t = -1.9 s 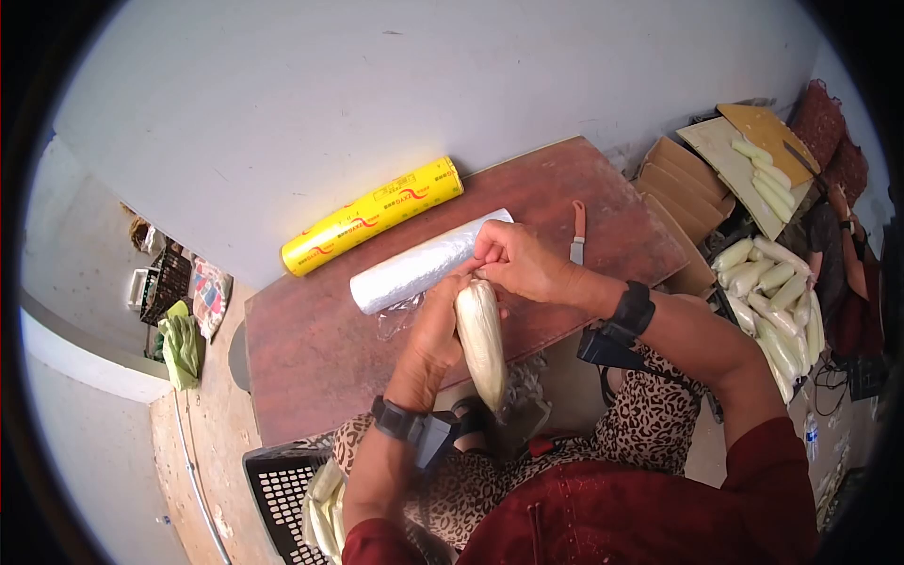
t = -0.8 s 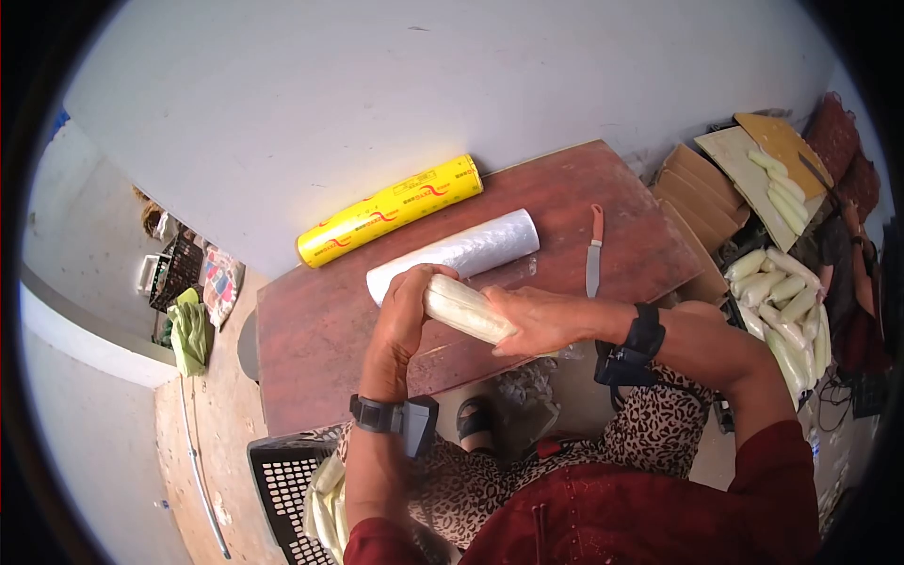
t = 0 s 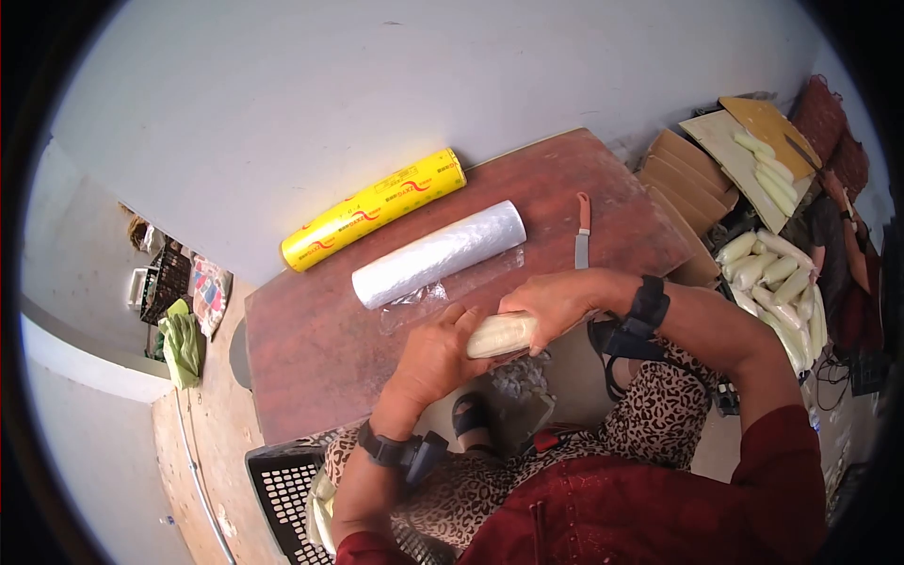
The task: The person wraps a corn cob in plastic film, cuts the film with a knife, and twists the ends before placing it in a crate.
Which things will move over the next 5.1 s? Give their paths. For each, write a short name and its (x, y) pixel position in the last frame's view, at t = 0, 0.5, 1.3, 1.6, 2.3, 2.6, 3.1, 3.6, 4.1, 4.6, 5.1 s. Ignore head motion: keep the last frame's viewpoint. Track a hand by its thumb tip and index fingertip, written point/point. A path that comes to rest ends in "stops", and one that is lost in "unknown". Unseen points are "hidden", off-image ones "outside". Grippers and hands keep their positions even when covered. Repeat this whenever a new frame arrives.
film-wrapped corn cob: (511, 332) (484, 316) (458, 298) (461, 299) (454, 298) (462, 303) (440, 299) (451, 300) (453, 294) (428, 288) (453, 303)
left hand: (486, 361)/(482, 310) (454, 352)/(439, 305) (438, 342)/(415, 297) (440, 349)/(418, 303) (424, 337)/(402, 293) (430, 341)/(411, 296) (424, 343)/(391, 299) (439, 353)/(424, 314) (439, 350)/(417, 307) (420, 344)/(413, 318) (427, 349)/(431, 332)
right hand: (539, 350)/(512, 323) (540, 285)/(533, 281) (534, 234)/(535, 244) (544, 226)/(546, 233) (527, 224)/(519, 226) (526, 246)/(528, 251) (551, 203)/(548, 191) (535, 251)/(523, 244) (539, 219)/(533, 225) (553, 234)/(535, 176) (531, 246)/(516, 223)

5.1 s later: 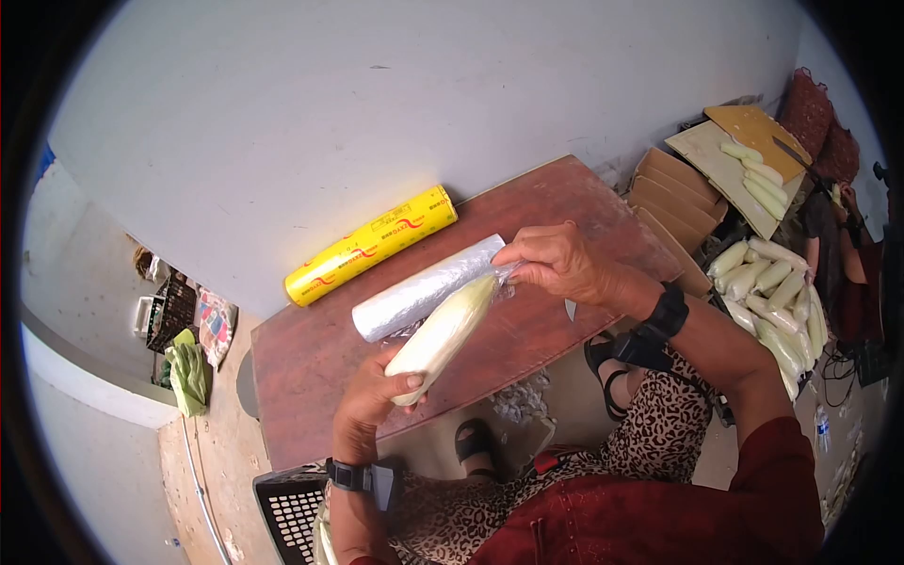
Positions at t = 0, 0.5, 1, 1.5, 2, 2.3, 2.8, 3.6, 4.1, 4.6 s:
film-wrapped corn cob: (444, 335) (454, 304) (461, 286) (468, 296) (499, 310) (498, 319) (503, 335) (511, 347) (498, 338) (486, 336)
left hand: (422, 378)/(426, 361) (454, 364)/(414, 315) (381, 310)/(416, 300) (418, 310)/(441, 310) (485, 349)/(492, 330) (471, 331)/(487, 335) (493, 356)/(505, 332) (461, 308)/(489, 298) (470, 308)/(511, 307) (509, 343)/(497, 310)
right hand: (513, 279)/(498, 257) (514, 227)/(511, 240) (524, 202)/(514, 219) (517, 213)/(511, 227) (520, 217)/(517, 230) (513, 221)/(511, 234) (502, 239)/(502, 251) (484, 281)/(487, 287) (492, 259)/(498, 261) (494, 260)/(498, 264)

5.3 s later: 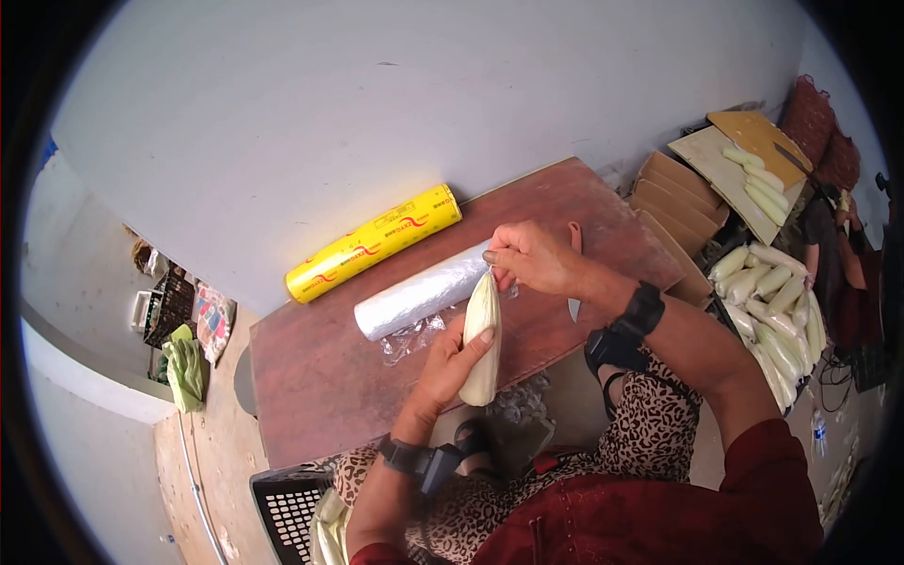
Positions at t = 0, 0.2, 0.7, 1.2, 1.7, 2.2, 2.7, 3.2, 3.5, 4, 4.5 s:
film-wrapped corn cob: (482, 340) (494, 336) (519, 343) (504, 332) (532, 339) (484, 354) (471, 360) (471, 369) (488, 362) (483, 366) (496, 366)
left hand: (491, 332)/(492, 321) (490, 328)/(502, 310) (518, 349)/(518, 308) (498, 313)/(504, 299) (514, 332)/(517, 300) (509, 338)/(501, 311) (499, 345)/(494, 327) (489, 350)/(486, 334) (491, 353)/(498, 331) (511, 359)/(502, 336) (477, 324)/(508, 328)
right hand: (486, 256)/(492, 266) (486, 251)/(494, 264) (487, 265)/(495, 267) (497, 252)/(503, 258) (485, 268)/(494, 269) (499, 271)/(500, 267) (493, 271)/(490, 261) (482, 277)/(484, 268) (480, 271)/(483, 258) (485, 272)/(484, 258) (486, 267)/(486, 254)

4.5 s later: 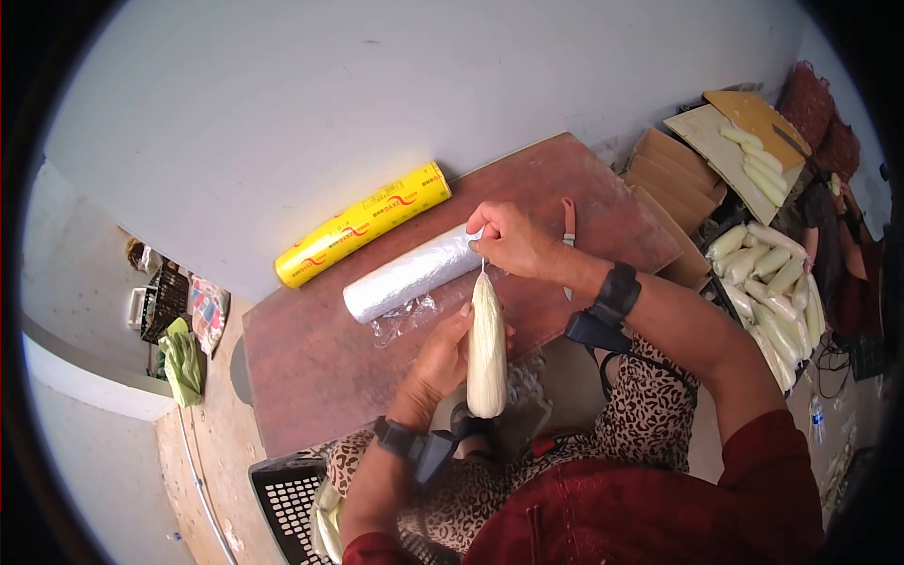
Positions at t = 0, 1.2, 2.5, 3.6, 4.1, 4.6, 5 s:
film-wrapped corn cob: (486, 347) (494, 398) (519, 412) (515, 412) (513, 412) stops
knife with orange handle: (569, 239) (569, 239) (569, 239) (571, 255) (564, 263) (496, 339) (490, 350)
left hand: (465, 305)/(498, 308) (507, 370)/(508, 378) (506, 353)/(521, 367) (508, 352)/(520, 372) (504, 350)/(517, 364) stops
right hand: (474, 244)/(474, 231) (497, 320)/(494, 312) (506, 339)/(495, 331) (588, 243)/(575, 236) (588, 263)/(590, 256) (529, 344)/(540, 340) (526, 352)/(535, 346)

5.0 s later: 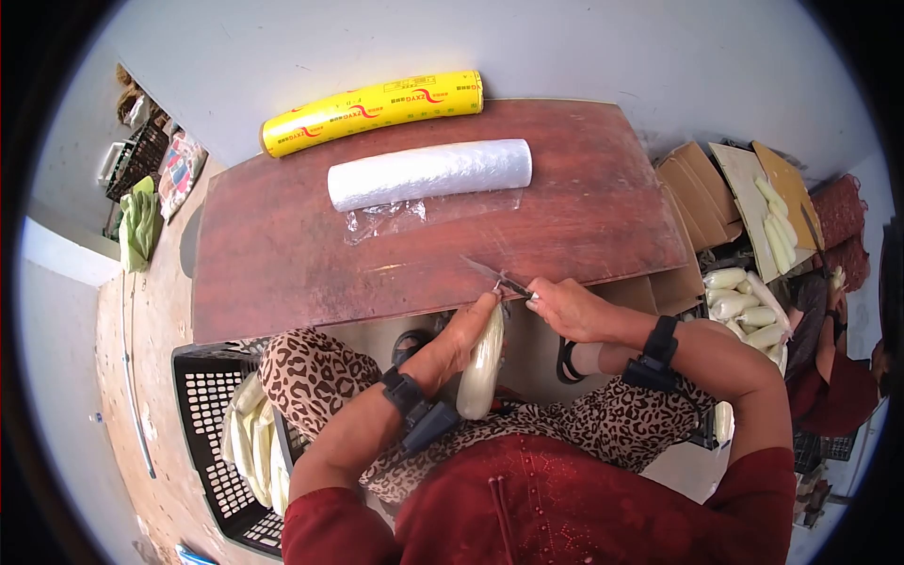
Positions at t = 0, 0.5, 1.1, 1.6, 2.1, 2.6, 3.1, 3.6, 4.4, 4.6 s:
film-wrapped corn cob: (483, 362) (483, 361) (482, 364) (476, 364) (475, 369) (472, 392) (469, 396) (475, 381) (485, 353) (492, 347)
knife with orange handle: (518, 288) (515, 291) (512, 292) (510, 293) (509, 293) (510, 291) (505, 262) (498, 238) (504, 230) (504, 230)
left hand: (496, 292)/(506, 313) (496, 291)/(506, 310) (495, 293)/(505, 320) (493, 293)/(502, 318) (497, 299)/(494, 325) (495, 329)/(488, 352) (519, 350)/(504, 379) (523, 349)/(513, 368) (466, 275)/(510, 328) (482, 281)/(516, 315)
right hand: (530, 303)/(540, 300) (532, 311)/(540, 299) (537, 320)/(539, 310) (540, 322)/(541, 311) (537, 324)/(538, 313) (521, 312)/(536, 303) (517, 280)/(522, 271) (519, 254)/(514, 241) (484, 282)/(472, 284) (487, 273)/(484, 280)

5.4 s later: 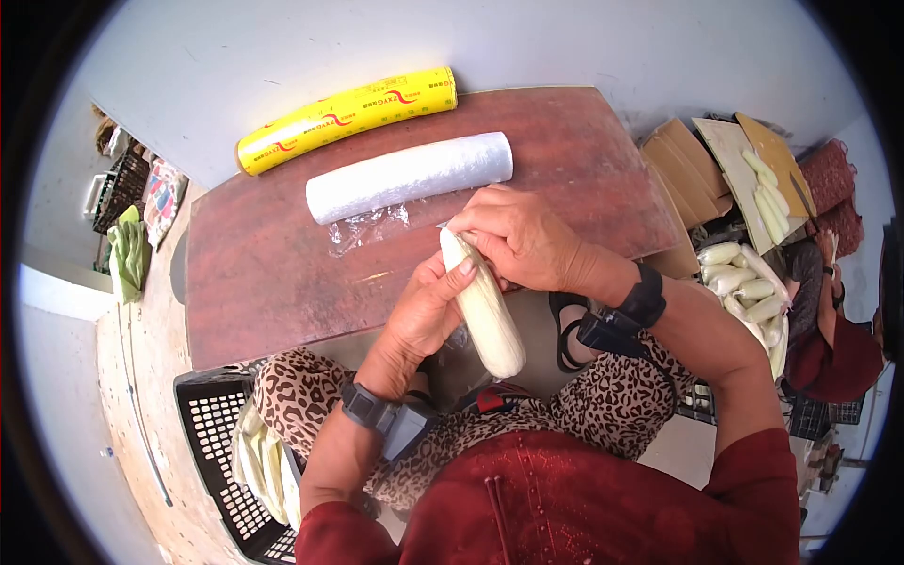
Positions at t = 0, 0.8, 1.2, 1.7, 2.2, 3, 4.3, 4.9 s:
film-wrapped corn cob: (483, 305) (383, 291) (154, 434) (246, 444) (262, 431) (274, 425) hidden hidden
left hand: (472, 259)/(491, 252) (275, 222)/(338, 241) (95, 428)/(120, 418) (218, 467)/(222, 449) (241, 459)/(244, 436) (266, 443)/(272, 446) (374, 284)/(371, 264) (402, 417)/(383, 374)
right hand: (472, 237)/(464, 231) (444, 229)/(422, 212) (442, 220)/(424, 210) (433, 238)/(419, 230) (422, 251)/(409, 244) (435, 253)/(418, 245) (573, 277)/(556, 266) (612, 275)/(592, 268)

